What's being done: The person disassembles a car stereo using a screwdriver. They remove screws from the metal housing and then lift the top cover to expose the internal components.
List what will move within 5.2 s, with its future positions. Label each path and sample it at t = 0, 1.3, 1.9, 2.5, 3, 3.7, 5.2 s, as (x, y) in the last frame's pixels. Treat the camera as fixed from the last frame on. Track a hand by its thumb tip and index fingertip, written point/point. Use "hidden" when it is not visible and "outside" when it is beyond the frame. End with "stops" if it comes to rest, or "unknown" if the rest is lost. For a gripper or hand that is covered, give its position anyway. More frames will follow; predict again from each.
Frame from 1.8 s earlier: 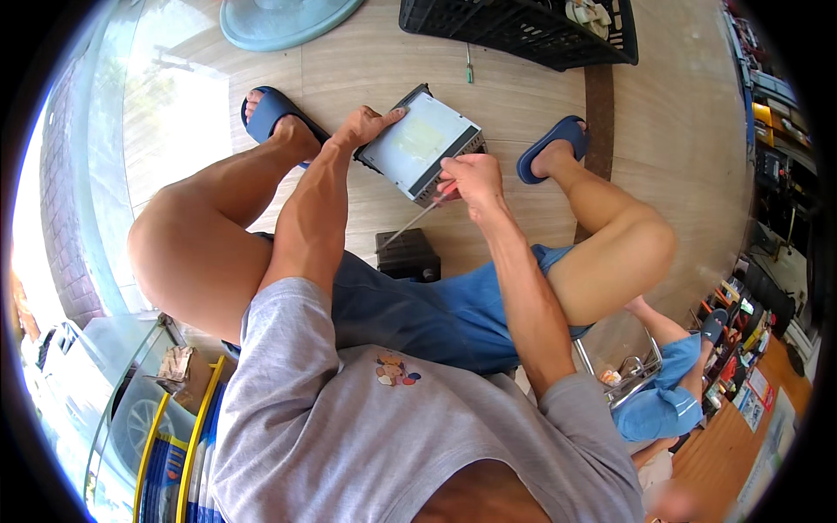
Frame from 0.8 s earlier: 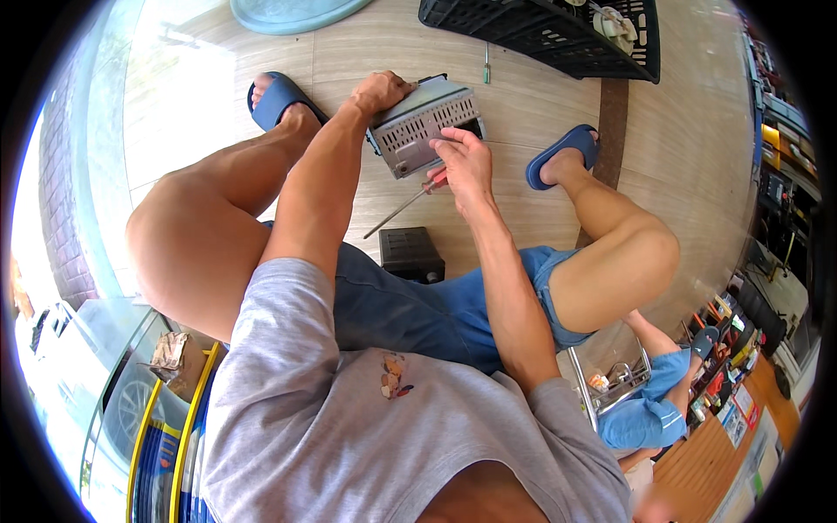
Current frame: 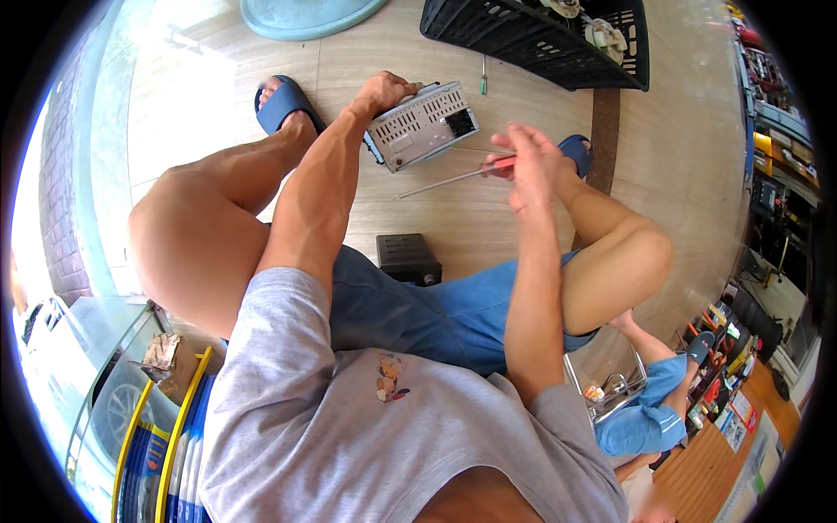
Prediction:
red-handled screwdriver: (467, 175) (409, 111) (408, 111) (402, 111) (403, 104) (389, 108) (369, 114)
left hand: (420, 87)/(411, 92) (376, 99)/(384, 102) (384, 103)/(384, 106) (384, 98)/(386, 104) (382, 98)/(385, 106) (380, 103)/(389, 102) (383, 106)/(388, 108)
right hand: (510, 127)/(509, 126) (421, 96)/(433, 78) (412, 95)/(421, 75) (408, 101)/(417, 82) (389, 105)/(388, 78) (390, 94)/(412, 91) (345, 42)/(354, 61)

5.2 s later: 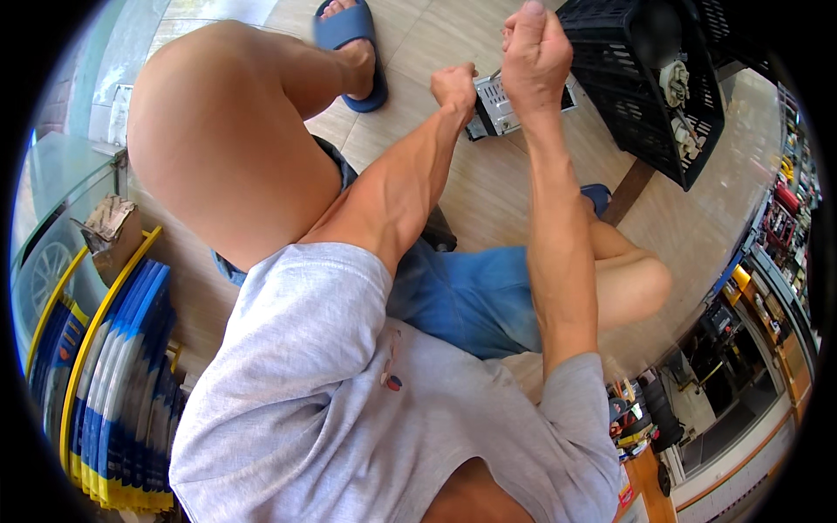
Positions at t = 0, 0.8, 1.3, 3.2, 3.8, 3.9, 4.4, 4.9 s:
silver car stereo with black faceplate: (501, 106) (500, 98) (515, 103) (512, 91) (513, 90) (517, 92) (515, 93) (509, 88)
red-handled screwdriver: (498, 73) (516, 60) hidden hidden hidden hidden hidden hidden
left hand: (472, 68)/(474, 72) (492, 60)/(486, 64) (474, 77)/(471, 61) (463, 74)/(463, 59) (466, 78)/(464, 65) (472, 78)/(469, 63) (464, 77)/(466, 61) (457, 73)/(459, 61)
right hand: (532, 6)/(516, 22) (529, 59)/(535, 50) (479, 57)/(483, 40) (469, 69)/(481, 48) (473, 71)/(480, 54) (473, 69)/(482, 52) (477, 79)/(483, 61) (477, 73)/(482, 52)

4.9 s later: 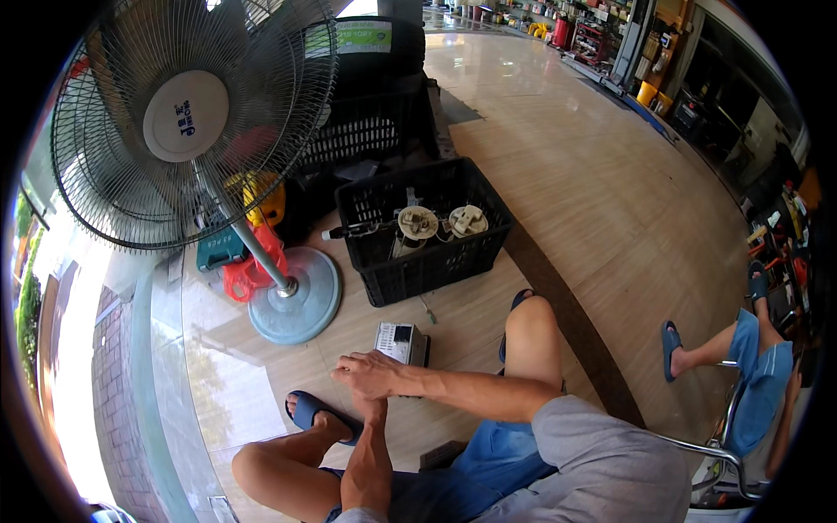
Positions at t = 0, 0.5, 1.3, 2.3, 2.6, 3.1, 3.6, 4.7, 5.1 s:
right hand: (352, 383)/(341, 374) (356, 381)/(346, 369) (349, 385)/(341, 375) (354, 381)/(347, 371) (351, 385)/(344, 376) (356, 387)/(345, 375) (355, 384)/(346, 374) (391, 315)/(386, 314) (390, 319)/(384, 318)

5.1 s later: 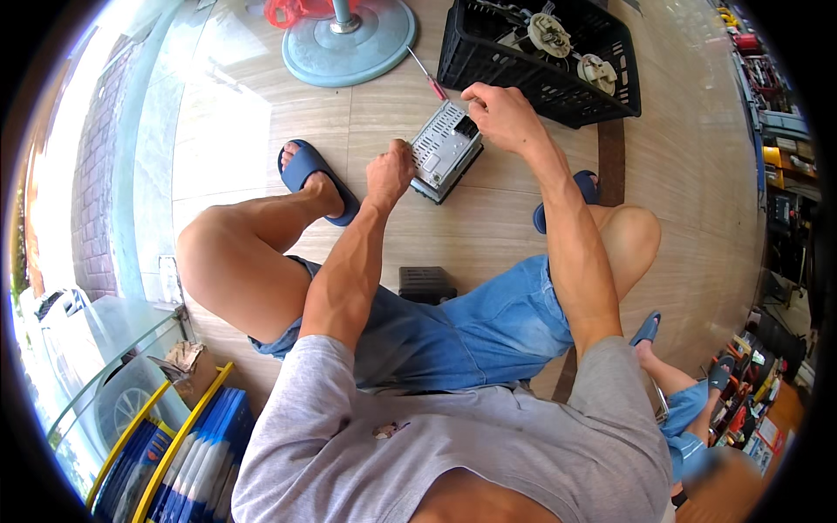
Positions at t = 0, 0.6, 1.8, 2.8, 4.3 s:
left hand: (410, 154)/(405, 150) (445, 120)/(447, 126) (478, 211)/(478, 209) (465, 216)/(463, 200) (457, 220)/(458, 230)
right hand: (477, 103)/(466, 98) (555, 84)/(552, 71) (647, 142)/(643, 134) (653, 163)/(651, 152) (616, 156)/(622, 139)

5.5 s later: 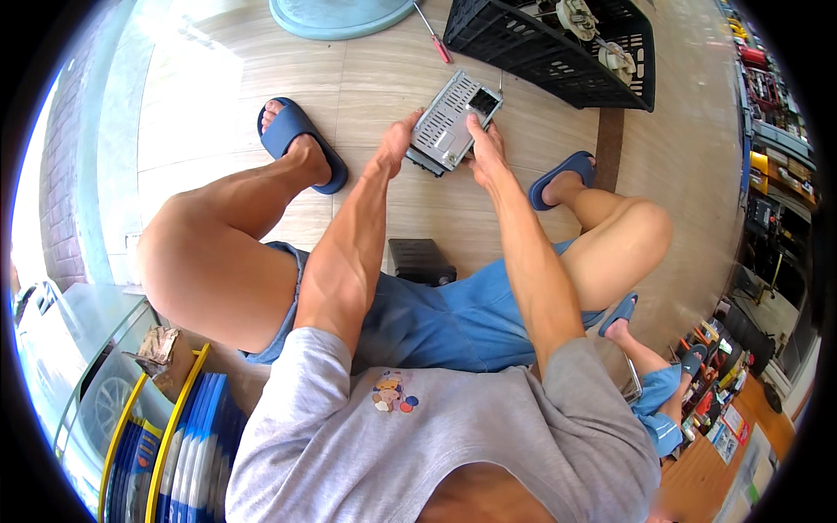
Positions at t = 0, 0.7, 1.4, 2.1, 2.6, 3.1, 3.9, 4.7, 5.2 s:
silver car stereo with black faceplate: (452, 123) (441, 140) (423, 156) (407, 157) (404, 146) (406, 152) (424, 154) stops
metal stereo top cover with black strip: hidden (408, 137) (415, 153) (408, 156) (408, 145) (410, 152) (426, 153) stops
left hand: (418, 112)/(429, 122) (453, 182)/(414, 154) (474, 206)/(447, 163) (376, 154)/(362, 159) (378, 143)/(358, 143) (380, 142)/(372, 143) unknown
right hand: (467, 116)/(468, 112) (464, 119)/(453, 130) (462, 118)/(452, 128) (442, 119)/(441, 131) (426, 129)/(444, 125) (423, 146)/(444, 133) (436, 143)/(451, 131) (450, 154)/(457, 143) (456, 152)/(452, 144)

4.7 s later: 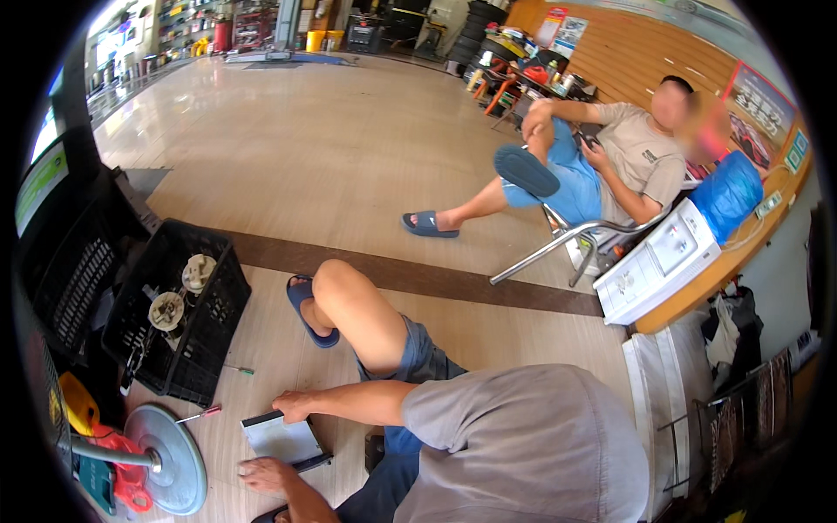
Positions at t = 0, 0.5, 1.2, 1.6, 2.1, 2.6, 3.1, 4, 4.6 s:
metal stereo top cover with black strip: (284, 438) (282, 440) (286, 438) (286, 434) (285, 433) (287, 432) (287, 424) (282, 445) (260, 420)
left hand: (249, 455)/(236, 463) (173, 387)/(165, 378) (194, 470)/(180, 463) (194, 467)/(180, 460) (177, 464)/(165, 460) (180, 492)/(174, 495) (198, 497)/(192, 502) (275, 471)/(279, 476) (263, 478)/(275, 481)
right hand: (288, 418)/(281, 409) (284, 418)/(280, 417) (288, 414)/(288, 413) (295, 410)/(294, 407) (294, 408)/(294, 408) (295, 405)/(296, 404) (294, 398)/(296, 397) (292, 441)/(292, 430) (272, 418)/(280, 409)

